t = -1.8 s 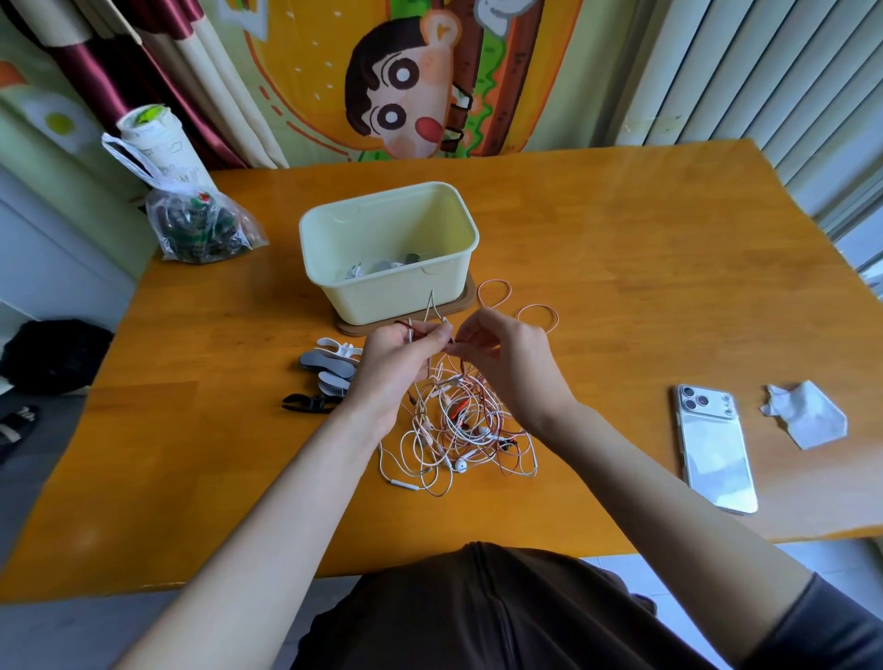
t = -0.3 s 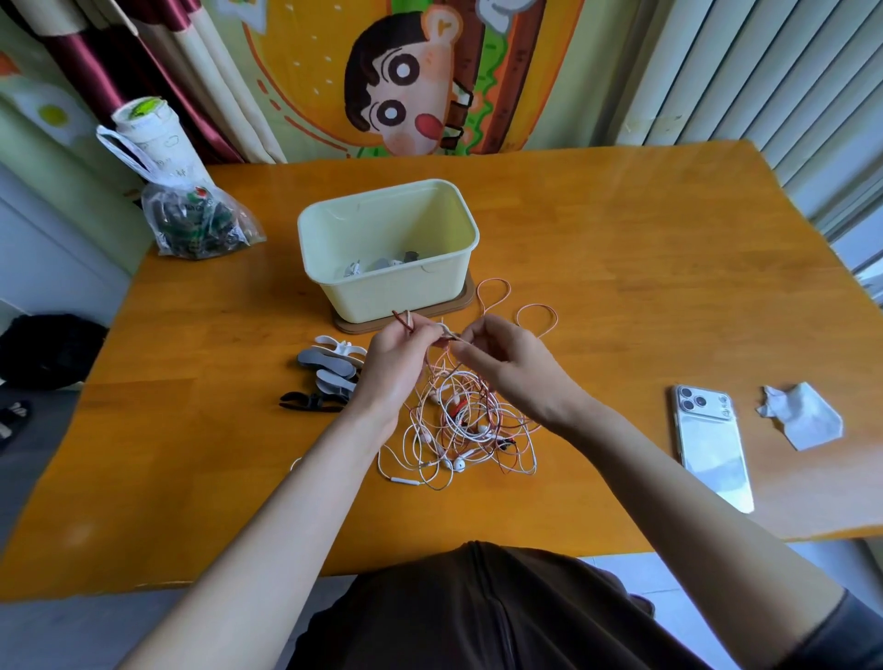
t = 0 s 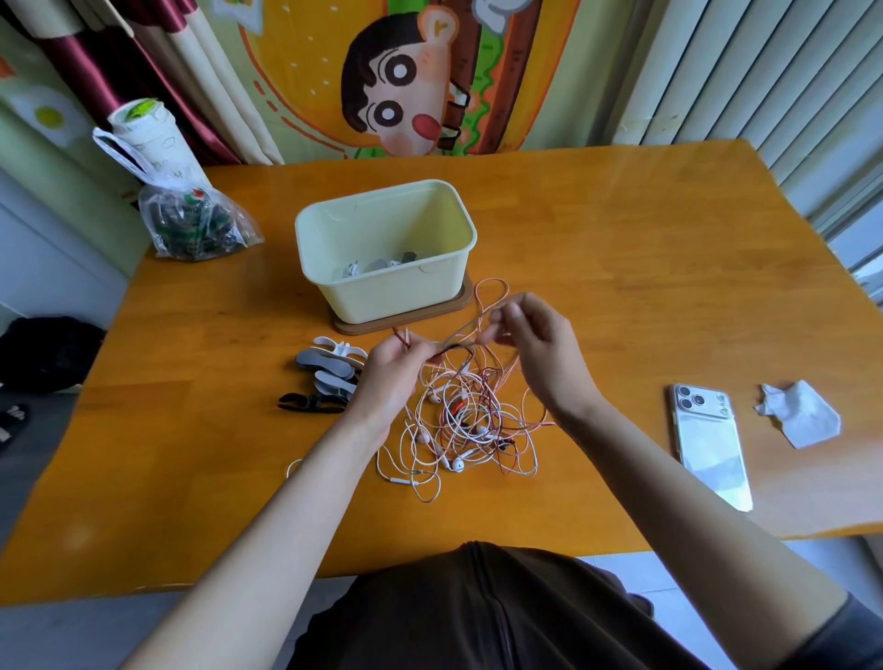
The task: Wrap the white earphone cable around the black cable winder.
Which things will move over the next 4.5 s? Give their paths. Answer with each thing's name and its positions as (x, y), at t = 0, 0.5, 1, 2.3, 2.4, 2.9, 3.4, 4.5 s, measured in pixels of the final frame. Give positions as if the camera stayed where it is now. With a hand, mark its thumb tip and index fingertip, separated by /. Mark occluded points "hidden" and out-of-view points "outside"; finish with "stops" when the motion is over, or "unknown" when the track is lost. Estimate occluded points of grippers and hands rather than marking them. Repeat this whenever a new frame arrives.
white earphone cable: (418, 407) (415, 404) (416, 400) (410, 416) (410, 417) (405, 404) (385, 451) (418, 429)
left hand: (434, 343)/(438, 354) (421, 333)/(429, 340) (441, 329)/(442, 336) (437, 338)/(456, 363) (434, 332)/(448, 359) (394, 283)/(420, 303) (362, 347)/(358, 324) (471, 360)/(477, 375)
right hand: (504, 304)/(487, 322) (486, 329)/(466, 342) (445, 345)/(447, 358) (456, 360)/(441, 351) (453, 368)/(449, 354) (446, 334)/(440, 345) (474, 339)/(477, 337) (479, 346)/(468, 348)

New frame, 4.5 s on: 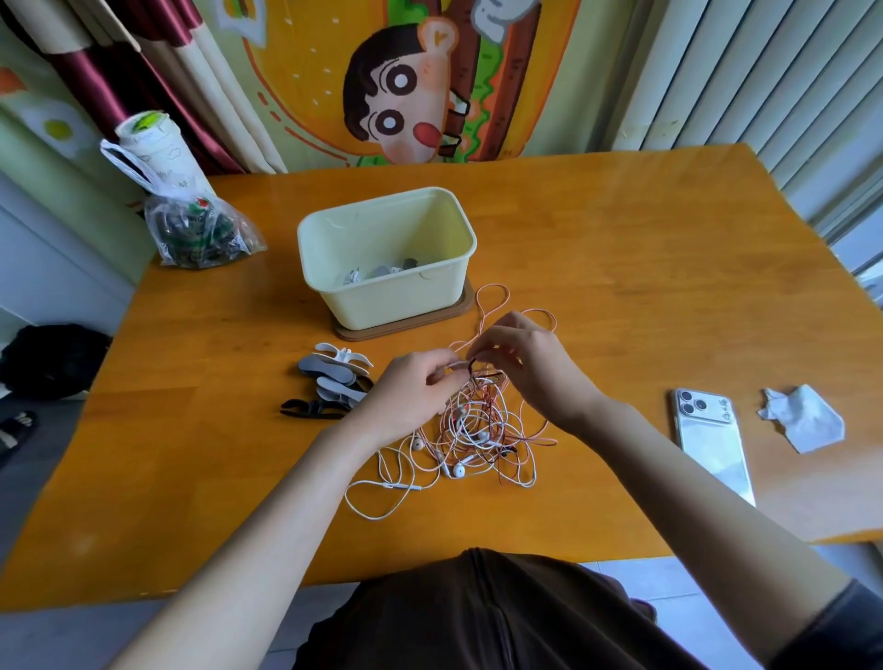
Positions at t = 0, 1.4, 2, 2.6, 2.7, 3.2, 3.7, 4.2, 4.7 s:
white earphone cable: (418, 435) (423, 416) (428, 417) (425, 416) (422, 417) stops
left hand: (470, 366)/(477, 380) (444, 321)/(460, 332) (440, 325)/(460, 337) (433, 322)/(449, 333) (437, 326)/(455, 336) (430, 326)/(447, 343) (431, 326)/(448, 337) (462, 349)/(467, 374) (437, 331)/(433, 334)
right hand: (478, 352)/(467, 353) (470, 330)/(462, 323) (485, 338)/(481, 340) (478, 335)/(475, 341) (486, 325)/(484, 331) (479, 345)/(472, 344) (500, 312)/(487, 327) (499, 318)/(486, 339) (513, 318)/(503, 336)

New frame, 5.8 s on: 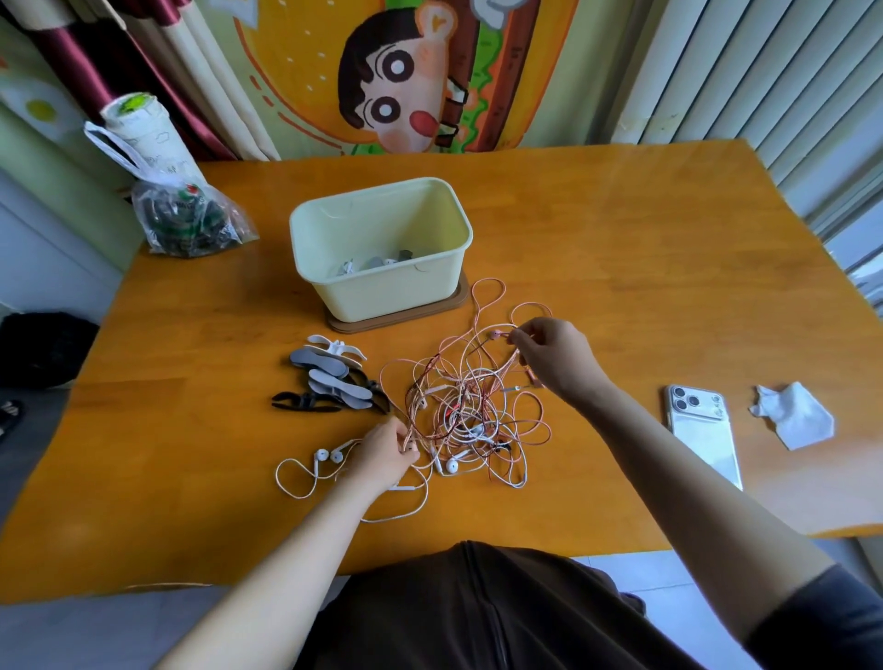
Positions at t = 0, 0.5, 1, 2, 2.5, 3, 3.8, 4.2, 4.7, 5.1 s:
white earphone cable: (407, 442) (403, 421) (409, 385) (429, 259) (467, 291) (462, 307) (457, 302) (471, 296) (469, 338) (461, 346)
left hand: (418, 448)/(407, 431) (406, 387)/(407, 391) (398, 329)/(404, 333) (373, 217)/(396, 229) (490, 266)/(490, 250) (478, 263)/(475, 252) (478, 254)/(478, 290) (433, 291)/(446, 315) (434, 321)/(443, 346) (464, 328)/(456, 358)
right hand: (510, 327)/(509, 342) (469, 373)/(447, 326) (482, 368)/(486, 372) (512, 141)/(508, 181) (522, 177)/(510, 203) (481, 286)/(466, 282) (489, 285)/(473, 243) (573, 230)/(558, 250) (568, 308)/(567, 285) (474, 328)/(471, 345)

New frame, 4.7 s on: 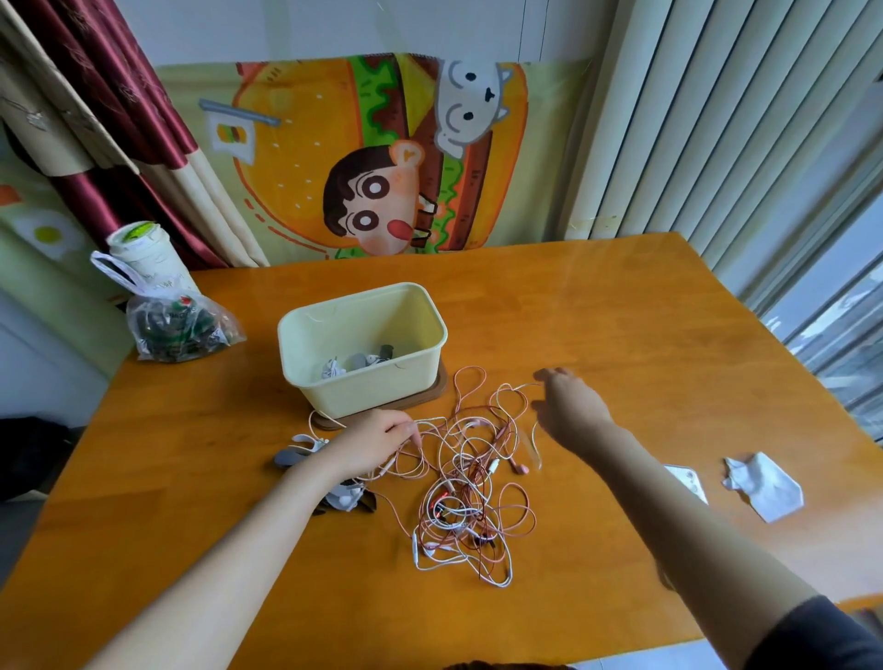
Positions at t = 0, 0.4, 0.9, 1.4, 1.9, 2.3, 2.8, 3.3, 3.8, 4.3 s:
white earphone cable: (448, 435) (441, 445) (453, 457) (425, 464) (427, 491) (428, 499) (432, 502) (398, 463) (408, 456) (409, 447)
black cable winder: (292, 517) (292, 517) (292, 517) (292, 517) (289, 507) (310, 536) (324, 549) (364, 489) (386, 482) (405, 491)
left hand: (414, 420)/(424, 445) (442, 427)/(436, 457) (414, 465)/(417, 468) (417, 453)/(413, 455) (289, 518)/(278, 485) (314, 546)/(300, 533) (334, 564)/(322, 552) (401, 466)/(398, 476) (406, 464)/(413, 481) (420, 456)/(427, 469)
right hand: (538, 400)/(535, 377) (452, 426)/(450, 442) (505, 438)/(499, 449) (422, 470)/(416, 473) (418, 475)/(418, 484) (413, 489)/(418, 495) (427, 487)/(430, 500) (392, 447)/(388, 463) (413, 436)/(411, 445) (407, 424)/(402, 427)

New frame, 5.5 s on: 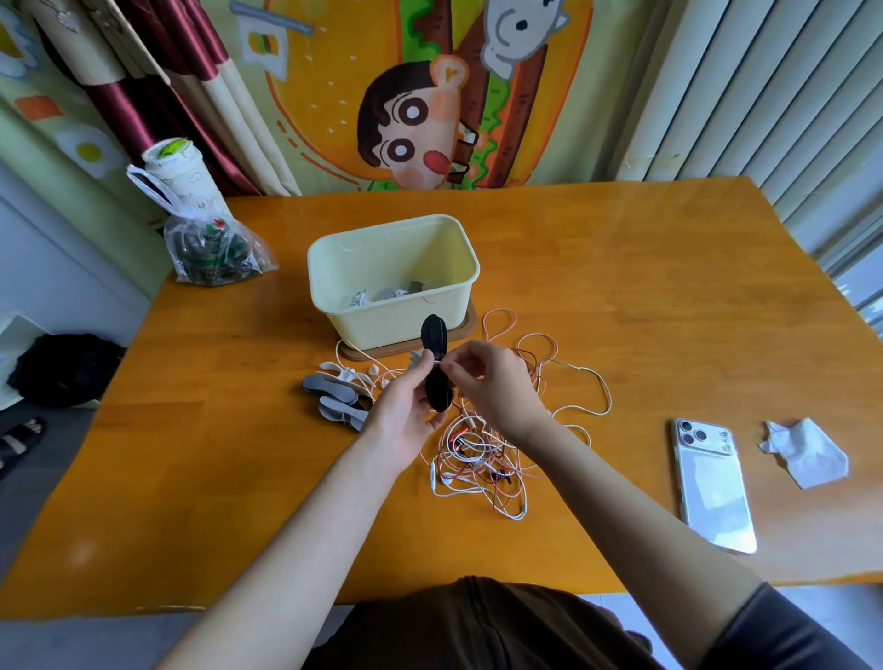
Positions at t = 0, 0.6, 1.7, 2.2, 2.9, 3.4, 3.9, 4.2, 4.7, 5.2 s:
white earphone cable: (447, 366) (450, 354) (445, 366) (465, 373) (455, 359) (449, 368) (449, 386) (443, 396) (463, 397) (476, 373)
black cable winder: (436, 362) (444, 351) (438, 361) (447, 390) (445, 359) (436, 349) (428, 361) (425, 366) (445, 405) (468, 394)
left hand: (430, 354)/(451, 359) (432, 339)/(446, 344) (433, 350)/(437, 343) (446, 390)/(452, 380) (446, 363)/(448, 340) (431, 353)/(432, 336) (419, 361)/(424, 350) (422, 367)/(420, 360) (441, 410)/(446, 392) (466, 409)/(470, 387)
right hand: (447, 360)/(446, 363) (455, 345)/(455, 348) (446, 356)/(445, 352) (469, 351)/(474, 350) (467, 358)/(469, 374) (462, 366)/(464, 399) (463, 390)/(457, 413) (455, 402)/(447, 424) (478, 377)/(475, 379) (478, 350)/(490, 367)

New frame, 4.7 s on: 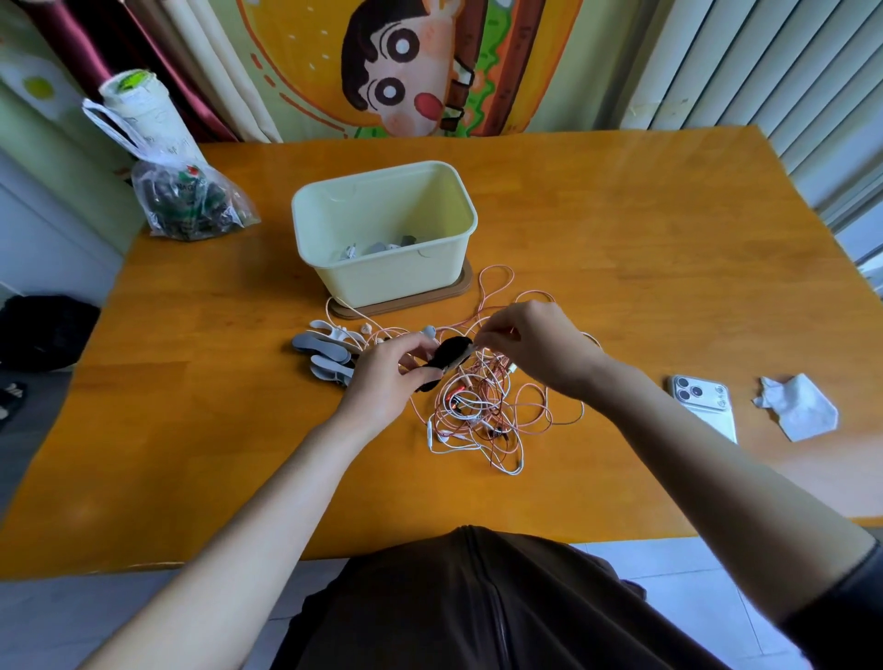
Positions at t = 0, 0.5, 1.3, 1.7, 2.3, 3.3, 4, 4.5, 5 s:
white earphone cable: (462, 354) (477, 326) (436, 327) (431, 331) (447, 331) (473, 333) (451, 302) (435, 295) (439, 309)
black cable winder: (443, 362) (469, 349) (422, 303) (418, 303) (444, 325) (466, 350) (444, 292) (429, 285) (431, 304)
left hand: (439, 367)/(444, 348) (466, 364)/(471, 341) (415, 310)/(422, 292) (408, 307)/(416, 292) (434, 334)/(423, 299) (461, 357)/(467, 323) (444, 300)/(452, 269) (419, 294)/(421, 269) (428, 304)/(426, 278)
right hand: (478, 332)/(475, 335) (479, 303)/(491, 321) (452, 338)/(444, 353) (446, 345)/(430, 363) (457, 333)/(454, 349) (486, 277)/(492, 297) (477, 309)/(454, 339) (463, 328)/(440, 352) (459, 335)/(452, 357)

